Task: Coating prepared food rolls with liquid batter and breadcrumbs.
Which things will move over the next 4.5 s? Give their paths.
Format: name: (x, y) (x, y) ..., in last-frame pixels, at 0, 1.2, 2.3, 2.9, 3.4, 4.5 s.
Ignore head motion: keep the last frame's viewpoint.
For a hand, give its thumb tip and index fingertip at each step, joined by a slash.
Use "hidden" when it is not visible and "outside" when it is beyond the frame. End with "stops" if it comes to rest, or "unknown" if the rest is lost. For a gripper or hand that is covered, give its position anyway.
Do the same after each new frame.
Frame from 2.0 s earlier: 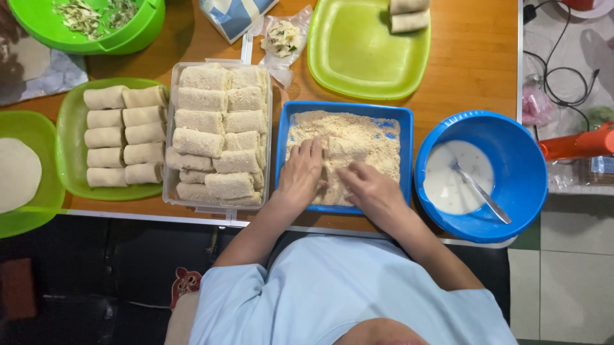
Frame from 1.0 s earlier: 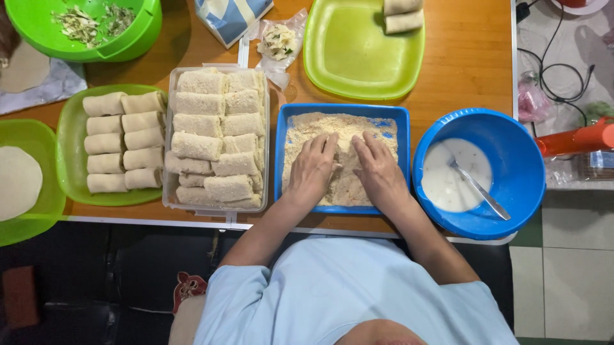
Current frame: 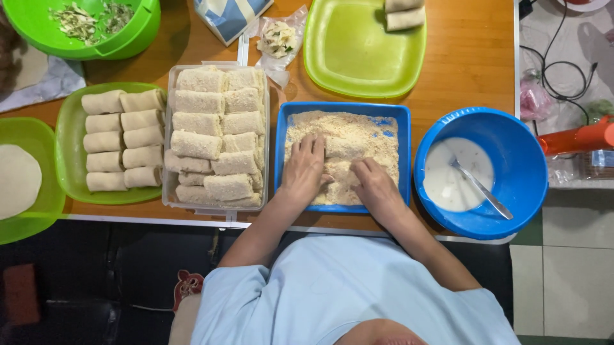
breadcrumb-coated food roll: (343, 149) (345, 155) (330, 148) (353, 162) (353, 165) (342, 155)
left hand: (331, 179)/(319, 135) (336, 162)/(335, 147) (329, 150)/(326, 133) (354, 167)/(355, 149) (353, 169)/(356, 153) (342, 165)/(340, 144)
right hand: (353, 186)/(351, 169) (353, 171)/(353, 145) (339, 156)/(336, 139) (355, 166)/(355, 152) (357, 172)/(357, 159) (363, 158)/(367, 154)

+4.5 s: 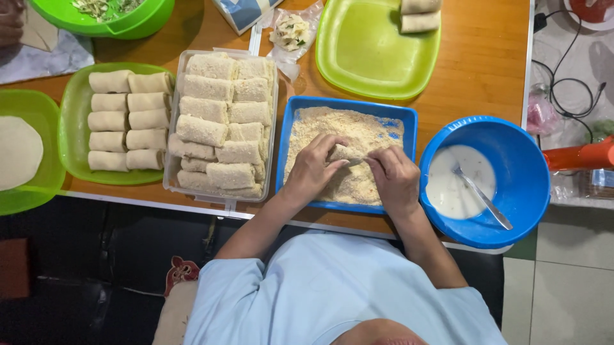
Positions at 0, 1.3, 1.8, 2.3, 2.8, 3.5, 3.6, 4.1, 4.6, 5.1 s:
breadcrumb-coated food roll: (347, 154) (343, 154) (265, 141) (176, 178) (199, 174) (201, 169) (199, 169) (202, 177) stops
left hand: (346, 164)/(346, 142) (348, 160)/(344, 138) (272, 141)/(257, 123) (178, 170)/(164, 159) (205, 168)/(190, 154) (199, 167)/(169, 150) (196, 167)/(166, 151) (355, 170)/(350, 133) (357, 177)/(369, 141) (357, 169)/(361, 137)
right hand: (368, 159)/(373, 155) (373, 157)/(370, 148) (371, 157)/(370, 151) (368, 158)/(366, 152) (366, 160)/(364, 153) (366, 159)/(365, 156) (369, 158)/(367, 155) (384, 155)/(369, 136) (361, 170)/(358, 139) (359, 168)/(361, 138)

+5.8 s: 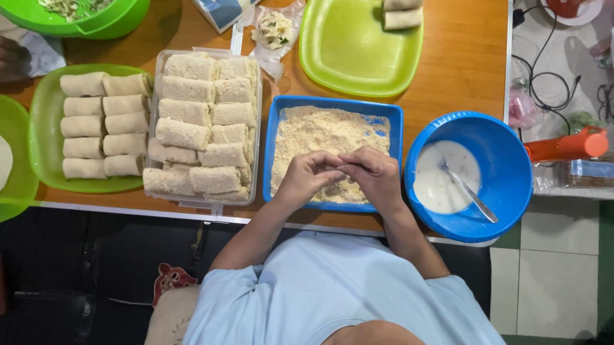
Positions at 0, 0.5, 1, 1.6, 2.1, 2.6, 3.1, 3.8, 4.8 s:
left hand: (341, 175)/(345, 162) (336, 166)/(341, 163) (328, 166)/(332, 171) (334, 168)/(343, 163) (345, 174)/(335, 171) (333, 163)/(341, 150) (341, 165)/(340, 160) (331, 166)/(332, 165) (341, 163)/(332, 161)
right hand: (341, 166)/(342, 156) (346, 166)/(351, 165) (363, 165)/(360, 172) (352, 158)/(352, 166) (347, 159)/(348, 157) (357, 157)/(347, 147) (353, 158)/(354, 155) (358, 154)/(356, 147) (350, 162)/(340, 150)

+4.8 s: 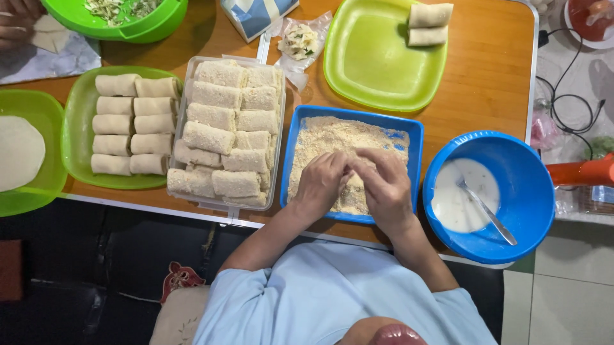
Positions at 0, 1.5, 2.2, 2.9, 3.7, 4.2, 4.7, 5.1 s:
left hand: (353, 171)/(344, 169) (339, 181)/(360, 144) (331, 148)/(359, 140) (347, 170)/(365, 153) (352, 174)/(362, 160) (321, 152)/(353, 137) (333, 158)/(357, 144) (344, 173)/(349, 170)
right hand: (362, 170)/(353, 158) (335, 194)/(344, 147) (323, 208)/(336, 152) (364, 165)/(363, 151) (373, 160)/(372, 151) (347, 172)/(362, 137) (343, 181)/(356, 144) (372, 171)/(371, 163)

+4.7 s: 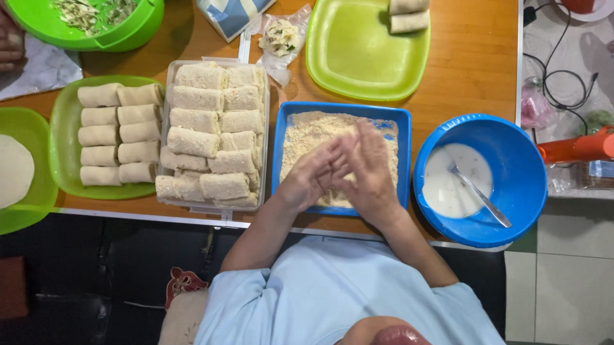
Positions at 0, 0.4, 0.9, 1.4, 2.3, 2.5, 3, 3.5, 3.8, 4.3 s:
left hand: (322, 153)/(347, 137) (336, 168)/(340, 164) (349, 168)/(349, 147) (327, 156)/(351, 138) (304, 138)/(344, 126) (311, 147)/(346, 128) (317, 157)/(345, 123) (318, 164)/(351, 126) (336, 176)/(360, 145) (350, 184)/(355, 173)
right hand: (335, 176)/(345, 138) (363, 164)/(362, 156) (360, 179)/(358, 179) (344, 179)/(340, 154) (326, 182)/(342, 135) (330, 173)/(337, 133) (322, 187)/(329, 143) (323, 186)/(337, 140) (346, 166)/(357, 134) (347, 175)/(343, 160)

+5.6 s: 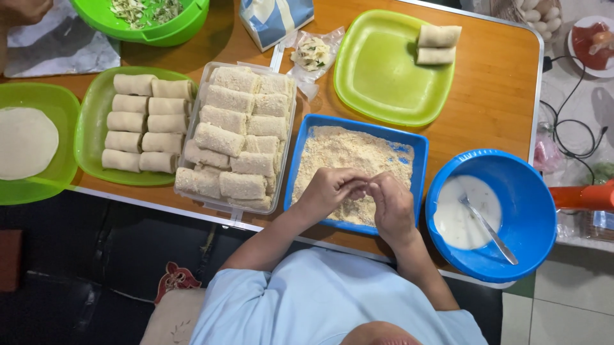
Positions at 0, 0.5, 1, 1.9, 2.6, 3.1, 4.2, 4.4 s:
left hand: (362, 185)/(369, 179) (352, 195)/(365, 191) (353, 198)/(376, 181) (356, 195)/(376, 175) (354, 192)/(372, 176) (361, 193)/(360, 187) (356, 180)/(362, 174) (346, 166)/(364, 154)
right hand: (369, 183)/(371, 187) (357, 187)/(355, 165) (364, 179)/(368, 173) (376, 176)/(375, 160) (364, 184)/(361, 178) (373, 182)/(366, 175) (369, 184)/(369, 161) (363, 187)/(370, 159)

